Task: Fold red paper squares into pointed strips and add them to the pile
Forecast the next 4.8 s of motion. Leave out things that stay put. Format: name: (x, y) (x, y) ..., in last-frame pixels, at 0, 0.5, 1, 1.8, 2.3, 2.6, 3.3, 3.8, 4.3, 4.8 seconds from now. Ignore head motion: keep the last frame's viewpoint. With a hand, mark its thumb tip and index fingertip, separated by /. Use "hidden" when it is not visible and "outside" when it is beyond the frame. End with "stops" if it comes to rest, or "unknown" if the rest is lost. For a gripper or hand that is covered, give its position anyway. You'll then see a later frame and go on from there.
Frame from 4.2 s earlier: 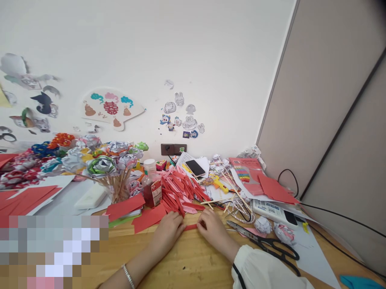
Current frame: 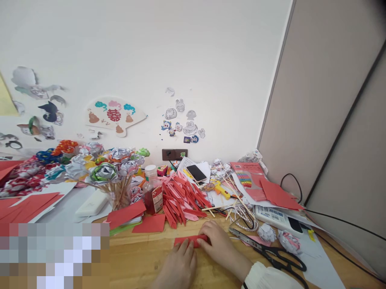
left hand: (193, 261)/(197, 251) (190, 264)/(198, 252) (189, 260)/(196, 248) (191, 261)/(193, 248) (171, 242)/(174, 238) (188, 238)/(192, 236) (192, 245)/(191, 251) (190, 258)/(194, 262) (191, 253)/(193, 257) (193, 248)/(191, 254)
right hand: (200, 240)/(200, 242) (201, 240)/(199, 239) (201, 240)/(199, 239) (204, 241)/(203, 238) (205, 238)/(204, 236) (200, 243)/(199, 241) (204, 240)/(195, 248) (199, 258)/(194, 259) (194, 253)/(196, 252) (194, 249)/(195, 249)

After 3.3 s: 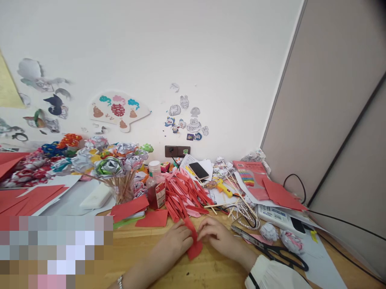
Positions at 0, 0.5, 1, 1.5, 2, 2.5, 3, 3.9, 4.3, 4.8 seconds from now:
red paper piece: (194, 239) (195, 238) (195, 236) (195, 233) (195, 232) (194, 234) (195, 234) (207, 251) (204, 241) (197, 233)
left hand: (194, 241)/(193, 247) (192, 253)/(196, 257) (193, 248)/(195, 252) (195, 243)/(193, 249) (194, 245)/(193, 246) (194, 245)/(193, 237) (190, 241)/(191, 235) (196, 261)/(206, 261) (202, 264)/(208, 257) (196, 252)/(200, 248)
right hand: (206, 236)/(197, 243) (200, 254)/(196, 254) (196, 248)/(197, 247) (196, 244)/(197, 244) (196, 248)/(198, 241) (200, 242)/(200, 237) (197, 251)/(200, 235) (209, 225)/(206, 222) (210, 223)/(205, 221) (200, 240)/(201, 243)

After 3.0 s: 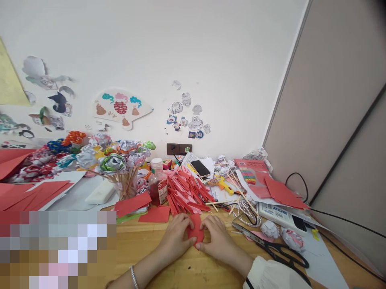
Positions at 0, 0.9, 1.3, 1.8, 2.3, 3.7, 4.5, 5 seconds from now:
red paper piece: (196, 230) (208, 246) (205, 237) (198, 230) stops
left hand: (191, 237)/(192, 231) (197, 255)/(207, 256) (203, 259)/(209, 252) (197, 247)/(201, 243) (195, 242)/(192, 247) (194, 238)/(194, 239) (195, 239)/(194, 236) (192, 235)/(192, 234)
right hand: (198, 246)/(201, 231) (210, 222)/(207, 218) (211, 219)/(206, 218) (201, 236)/(202, 239) (199, 243)/(199, 243) (202, 237)/(202, 238) (204, 244)/(201, 247) (204, 248)/(203, 253)

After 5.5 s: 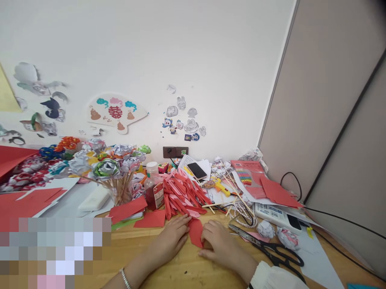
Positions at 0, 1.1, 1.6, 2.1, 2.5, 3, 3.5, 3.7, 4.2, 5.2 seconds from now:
left hand: (187, 237)/(193, 235) (187, 231)/(187, 237) (186, 229)/(187, 232) (186, 229)/(185, 232) (186, 229)/(185, 232) (186, 233)/(186, 232) (183, 234)/(185, 236) (182, 234)/(186, 236) (183, 232)/(188, 238) (188, 241)/(191, 239)
right hand: (199, 257)/(203, 244) (206, 234)/(206, 234) (206, 228)/(206, 232) (204, 234)/(201, 237) (215, 236)/(206, 237) (205, 230)/(203, 229) (204, 232)/(203, 230) (204, 233)/(202, 232) (200, 231)/(205, 232) (203, 244)/(197, 239)

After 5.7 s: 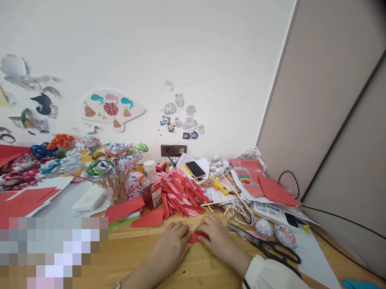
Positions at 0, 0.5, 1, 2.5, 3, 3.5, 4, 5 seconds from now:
red paper piece: (194, 238) (189, 231) (189, 229) (189, 230) (187, 233) (189, 226) (187, 223) (183, 223)
left hand: (189, 243)/(190, 241) (185, 229)/(184, 232) (189, 227)/(185, 228) (190, 231)/(189, 231) (192, 233)/(186, 226) (185, 220)/(183, 219) (178, 211)/(177, 213) (177, 211)/(175, 222)
right hand: (199, 236)/(196, 235) (195, 229)/(194, 229) (193, 230)/(192, 230) (194, 230)/(193, 230) (191, 235)/(195, 234) (192, 229)/(197, 231) (192, 229)/(192, 229) (193, 228)/(194, 241)

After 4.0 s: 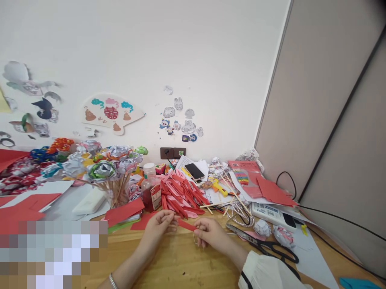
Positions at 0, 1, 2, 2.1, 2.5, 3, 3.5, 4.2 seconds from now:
left hand: (177, 213)/(177, 216) (177, 213)/(175, 224) (181, 216)/(178, 228) (182, 217)/(180, 229) (185, 222)/(183, 239) (182, 218)/(181, 235) (182, 217)/(180, 234) (179, 214)/(178, 230)
right hand: (191, 231)/(191, 231) (192, 229)/(194, 243) (190, 233)/(191, 246) (190, 232)/(192, 246) (187, 234)/(192, 249) (189, 232)/(187, 244) (190, 232)/(188, 242) (192, 230)/(192, 235)

